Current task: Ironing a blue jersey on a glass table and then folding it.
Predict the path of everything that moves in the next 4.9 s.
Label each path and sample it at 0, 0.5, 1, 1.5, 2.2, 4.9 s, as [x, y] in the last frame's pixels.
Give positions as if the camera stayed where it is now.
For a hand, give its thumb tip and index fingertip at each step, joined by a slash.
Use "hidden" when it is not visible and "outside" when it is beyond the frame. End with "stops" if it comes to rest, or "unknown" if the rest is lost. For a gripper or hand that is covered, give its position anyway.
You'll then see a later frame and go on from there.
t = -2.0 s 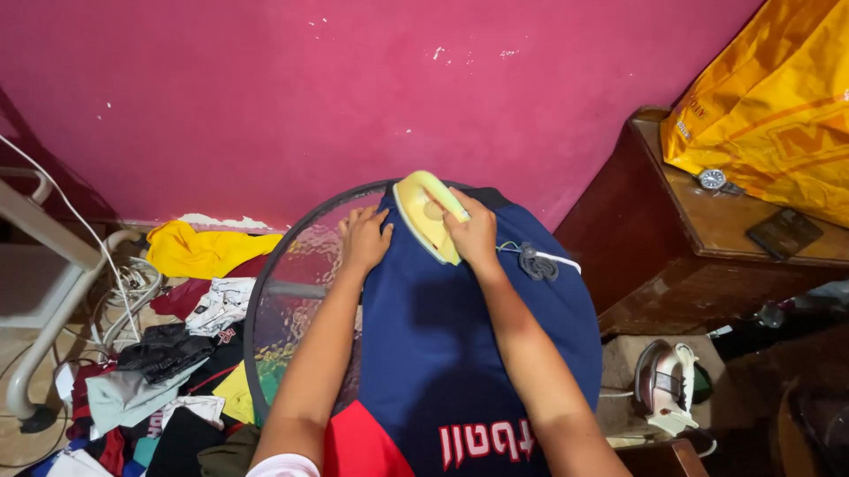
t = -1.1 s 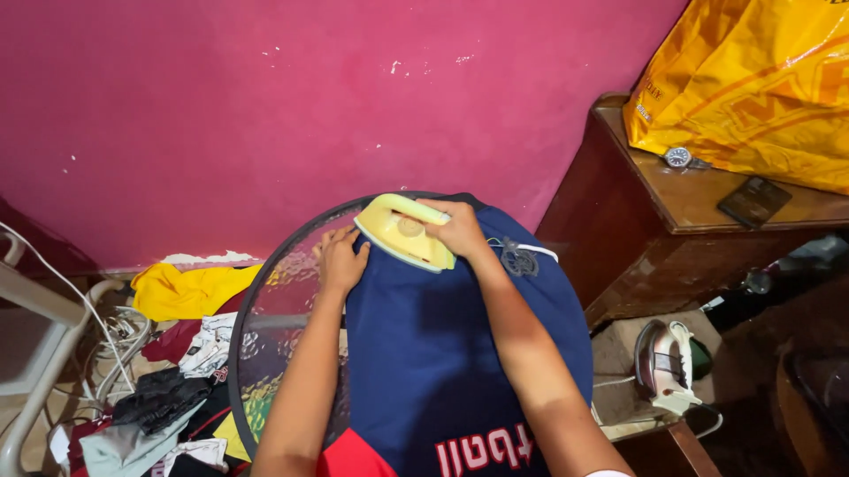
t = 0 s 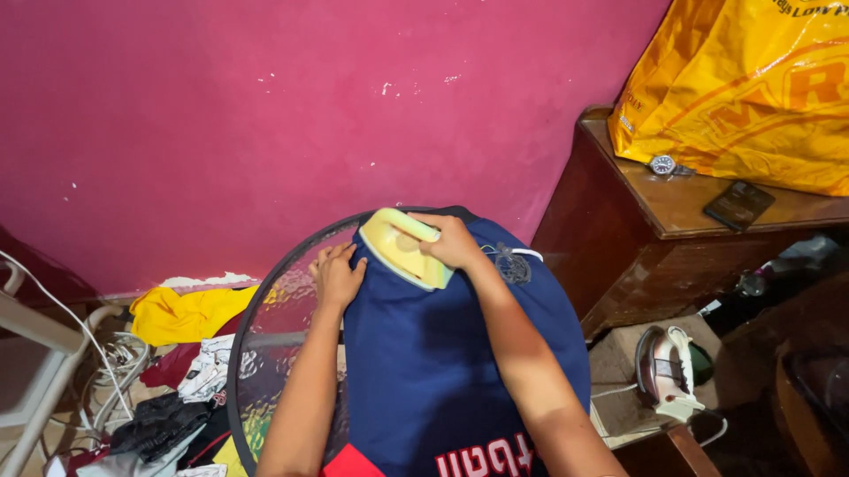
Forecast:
left hand: [364, 261]/[355, 247] [364, 263]/[355, 249] [365, 262]/[357, 248] [365, 263]/[357, 246] [357, 262]/[349, 245] outside
right hand: [419, 244]/[409, 211] [418, 235]/[418, 202] [414, 243]/[408, 208] [417, 244]/[410, 214] [431, 256]/[416, 228] [413, 246]/[408, 220]

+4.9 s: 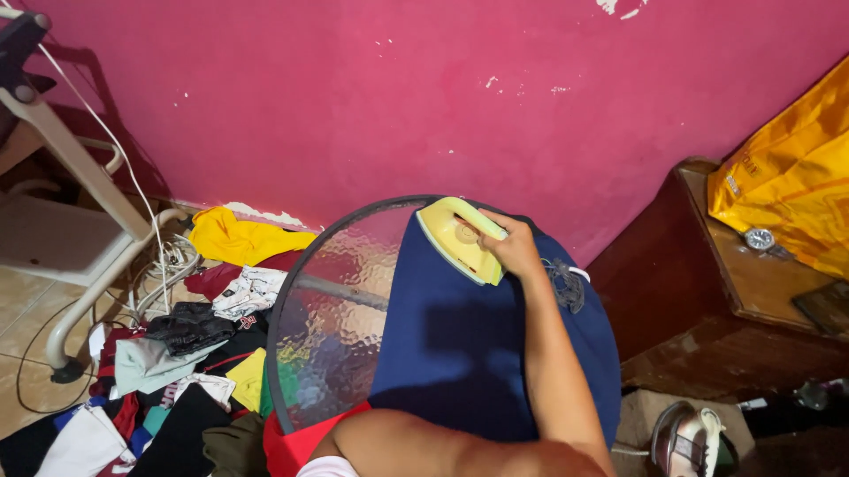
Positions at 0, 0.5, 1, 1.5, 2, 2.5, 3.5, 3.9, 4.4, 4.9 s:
yellow clothes iron: [462, 238] [478, 228] [475, 240] [470, 236] [469, 236] [475, 232] [479, 232] [481, 233] [485, 245] [489, 242]
left hand: outside [417, 180]/[408, 171] [418, 233]/[419, 226] [421, 234]/[425, 221] [423, 233]/[423, 225] [422, 234]/[422, 224] [424, 237]/[430, 219] [425, 234]/[427, 215] [446, 238]/[424, 215] [441, 240]/[428, 216]
right hand: [477, 240]/[480, 213] [496, 233]/[504, 206] [488, 239]/[493, 210] [482, 234]/[491, 209] [482, 237]/[487, 208] [487, 236]/[492, 206] [489, 234]/[495, 206] [490, 236]/[496, 206] [494, 242]/[500, 212] [501, 241]/[507, 212]

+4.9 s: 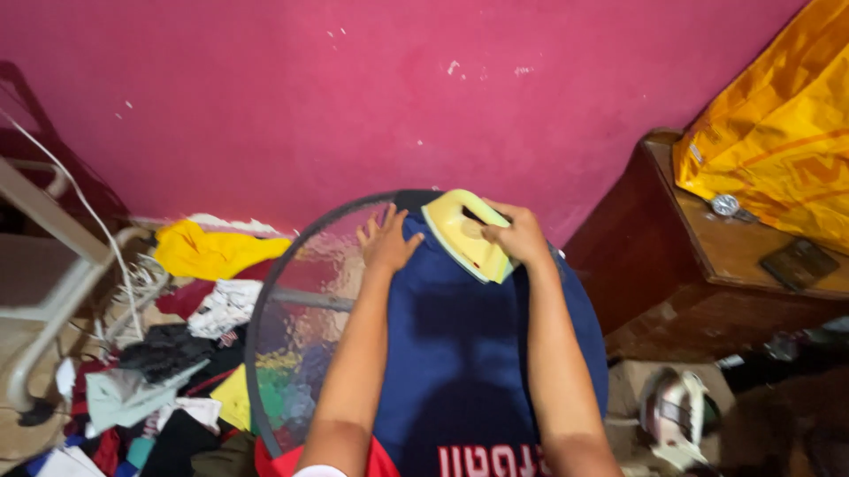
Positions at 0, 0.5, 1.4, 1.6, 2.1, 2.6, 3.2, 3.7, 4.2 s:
yellow clothes iron: [468, 235] [471, 248] [460, 246] [479, 239] [460, 240] [461, 248] [448, 242] [453, 250] [446, 242]
left hand: [420, 238]/[404, 214] [411, 233]/[403, 219] [420, 242]/[395, 218] [421, 243]/[395, 218] [422, 250]/[395, 219] [426, 265]/[395, 218] [426, 276]/[393, 219] [415, 244]/[394, 220] [390, 229]/[382, 221]
right hand: [481, 233]/[483, 203] [486, 247]/[481, 214] [478, 247]/[473, 214] [492, 245]/[491, 212] [474, 242]/[472, 211] [476, 247]/[471, 213] [463, 245]/[458, 210] [458, 239]/[457, 215] [453, 231]/[457, 209]

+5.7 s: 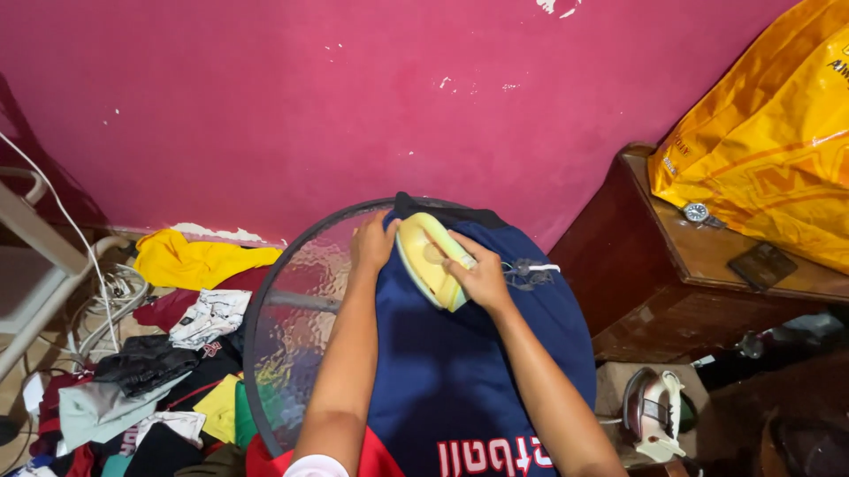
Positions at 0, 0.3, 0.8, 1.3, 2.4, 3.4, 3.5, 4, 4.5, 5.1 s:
yellow clothes iron: [432, 260] [464, 258] [443, 256] [456, 260] [451, 266] [443, 316] [445, 319] [444, 311] [460, 252] [469, 247]
right hand: [448, 262]/[452, 231] [476, 256]/[485, 230] [456, 255]/[463, 230] [468, 261]/[475, 232] [468, 270]/[469, 239] [473, 310]/[452, 281] [475, 313]/[452, 285] [468, 305]/[455, 280] [471, 252]/[480, 224] [483, 242]/[491, 226]

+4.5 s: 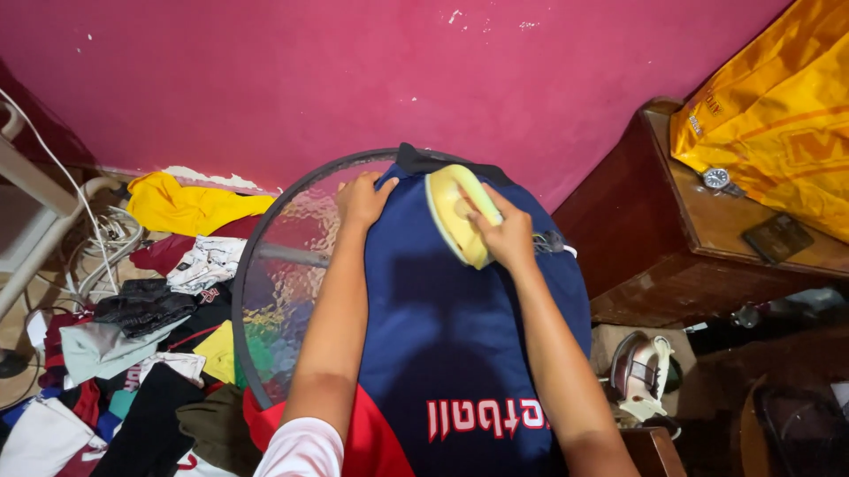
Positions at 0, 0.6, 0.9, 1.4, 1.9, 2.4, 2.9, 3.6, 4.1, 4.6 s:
yellow clothes iron: [460, 213] [471, 209] [463, 217] [496, 217] [665, 262] outside [492, 257] [445, 239] [441, 244] [419, 247]
blue jersey with red sleeves: [462, 318] [470, 319] [468, 321] [463, 305] [418, 325] [461, 339] [469, 323] [473, 308] [467, 315] [471, 319]
left hand: [394, 180]/[386, 180] [402, 180]/[393, 178] [397, 187]/[391, 180] [455, 251]/[451, 235] [373, 301]/[354, 254] [535, 444]/[545, 366] [435, 268]/[433, 262] [347, 221]/[332, 216] [376, 270]/[349, 221] [377, 289]/[344, 218]
right hand: [472, 214]/[484, 184] [485, 204]/[495, 187] [474, 217]/[483, 187] [512, 214]/[523, 177] [686, 280]/[735, 256] outside [513, 249]/[526, 206] [465, 239]/[465, 210] [452, 237]/[458, 206] [397, 226]/[423, 218]

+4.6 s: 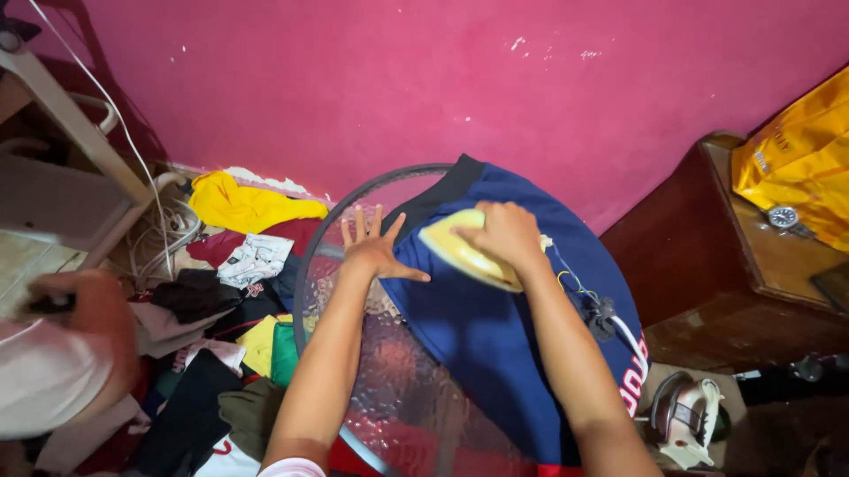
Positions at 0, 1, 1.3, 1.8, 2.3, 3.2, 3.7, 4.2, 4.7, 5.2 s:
yellow clothes iron: [474, 248] [487, 230] [490, 226] [501, 223] [465, 218] [483, 205] [509, 234] [497, 251] [476, 234] [485, 215]
left hand: [430, 283]/[402, 216] [427, 276]/[424, 233] [429, 271]/[415, 248] [453, 274]/[425, 233] [437, 283]/[397, 233] [441, 287]/[418, 244] [464, 287]/[441, 243] [471, 298]/[453, 257] [462, 303]/[450, 266] [461, 308]/[449, 273]
right hand: [456, 225]/[478, 221] [463, 213]/[490, 210] [464, 208]/[490, 204] [477, 198]/[503, 199] [441, 200]/[468, 198] [461, 178]/[491, 178] [490, 203]/[520, 206] [475, 223]/[505, 219] [455, 219]/[484, 206] [461, 205]/[487, 193]

